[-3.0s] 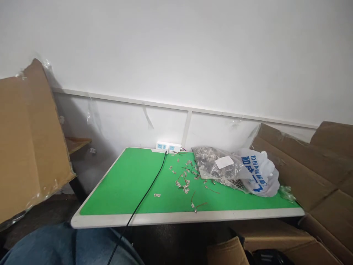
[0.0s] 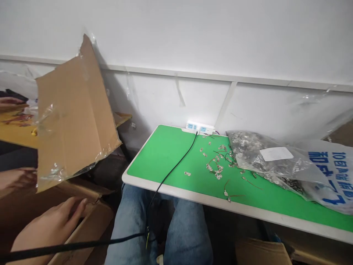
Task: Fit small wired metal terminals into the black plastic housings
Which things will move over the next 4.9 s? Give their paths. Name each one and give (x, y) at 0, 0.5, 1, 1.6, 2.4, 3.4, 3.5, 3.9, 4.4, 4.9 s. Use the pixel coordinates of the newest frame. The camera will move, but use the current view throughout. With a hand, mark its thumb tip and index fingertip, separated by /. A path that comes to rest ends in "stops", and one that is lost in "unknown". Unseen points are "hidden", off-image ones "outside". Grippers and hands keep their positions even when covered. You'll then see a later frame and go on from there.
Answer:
black plastic housing: hidden hidden (300, 176) (195, 138) (204, 142) (189, 130) (190, 131) (191, 135) (190, 132) (192, 132)
small metal terminal plate: hidden hidden hidden hidden hidden (204, 153) (204, 153) (206, 144) (195, 144) hidden

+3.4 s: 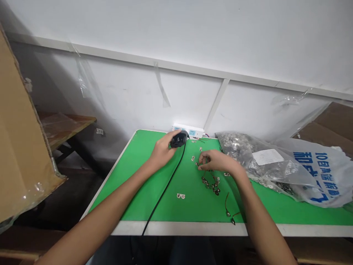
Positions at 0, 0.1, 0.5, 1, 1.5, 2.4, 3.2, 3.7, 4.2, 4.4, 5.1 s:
black plastic housing: (179, 139) (181, 141) (182, 145) (180, 141) (182, 141) (193, 134) (194, 138) (194, 133) (192, 134) (189, 135) (193, 137)
small metal terminal plate: (198, 165) (198, 164) (200, 154) (188, 158) hidden hidden (190, 155) stops
left hand: (176, 144)/(182, 132) (175, 145)/(183, 134) (174, 146)/(184, 137) (176, 145)/(186, 140) (179, 148)/(189, 142) (185, 155)/(188, 149) (187, 158)/(187, 157) (190, 153)/(188, 151) (198, 154)/(193, 148) (195, 154)/(191, 151) (192, 158)/(191, 154)
right hand: (200, 168)/(201, 166) (200, 167)/(200, 167) (201, 154)/(201, 154) (186, 154)/(189, 154) (181, 156)/(189, 155) (187, 148)/(189, 144) (189, 155)/(190, 148) (189, 149)/(193, 145) (192, 153)/(193, 147) (194, 155)/(192, 150) (192, 157)/(190, 154)

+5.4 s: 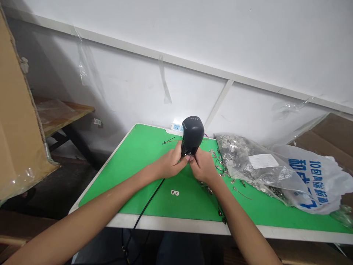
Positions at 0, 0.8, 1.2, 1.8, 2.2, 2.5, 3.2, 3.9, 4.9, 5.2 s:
black plastic housing: (192, 135) (192, 136) (191, 136) (187, 136) (187, 135) (184, 131) (182, 132) (181, 134) (180, 132) (177, 133)
left hand: (190, 159)/(190, 148) (189, 158)/(186, 151) (188, 158)/(186, 151) (191, 157)/(188, 148) (190, 155)/(189, 147) (187, 144)/(185, 141) (187, 144)/(186, 139) (185, 147)/(185, 141) (182, 141)/(181, 139) (174, 136)/(178, 140)
right hand: (188, 157)/(187, 154) (187, 157)/(186, 155) (186, 157)/(185, 155) (186, 156)/(185, 160) (186, 154)/(184, 159) (204, 139)/(203, 149) (216, 157)/(214, 159) (224, 189)/(223, 186) (207, 170)/(207, 172) (207, 169)/(205, 173)

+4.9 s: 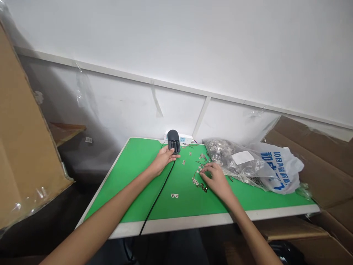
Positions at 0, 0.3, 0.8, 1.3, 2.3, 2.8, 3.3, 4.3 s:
black plastic housing: (174, 141) (172, 142) (174, 142) (167, 142) (176, 150) (178, 151) (179, 156) (182, 165)
metal terminal with thin wire: (199, 169) (198, 167) (200, 168) (202, 163) (182, 152) (183, 155) (184, 149) (185, 185)
left hand: (176, 149)/(175, 147) (169, 145)/(172, 148) (172, 142)/(174, 147) (161, 138)/(173, 145) (174, 144)/(177, 155) (176, 146)/(178, 158) unknown
right hand: (201, 171)/(201, 173) (201, 170)/(200, 174) (202, 171)/(202, 173) (203, 163)/(202, 164) (181, 153)/(178, 154) (181, 155)/(177, 156) (183, 151)/(183, 154) (183, 166)/(185, 165)

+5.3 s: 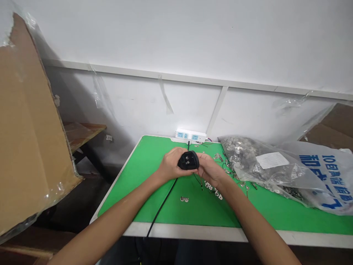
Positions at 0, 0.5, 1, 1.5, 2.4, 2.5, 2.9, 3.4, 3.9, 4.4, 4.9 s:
metal terminal with thin wire: (198, 182) (197, 181) (197, 181) (193, 176) (198, 180) (196, 182) (196, 182) (197, 181) (193, 179) (195, 180) (196, 181)
left hand: (197, 169)/(190, 156) (195, 170)/(189, 156) (194, 169)/(187, 153) (188, 174)/(186, 151) (195, 174)/(191, 153) (196, 174)/(192, 154) (197, 172)/(192, 155) (196, 170)/(191, 150) (192, 181)/(188, 154) (191, 183)/(187, 154) (194, 181)/(190, 155)

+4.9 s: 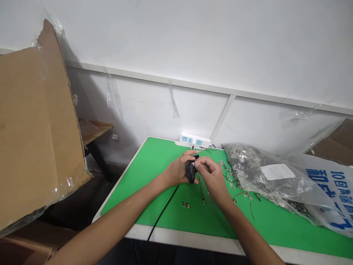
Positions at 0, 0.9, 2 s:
left hand: (198, 187)/(195, 160) (199, 182)/(197, 162) (203, 180)/(199, 156)

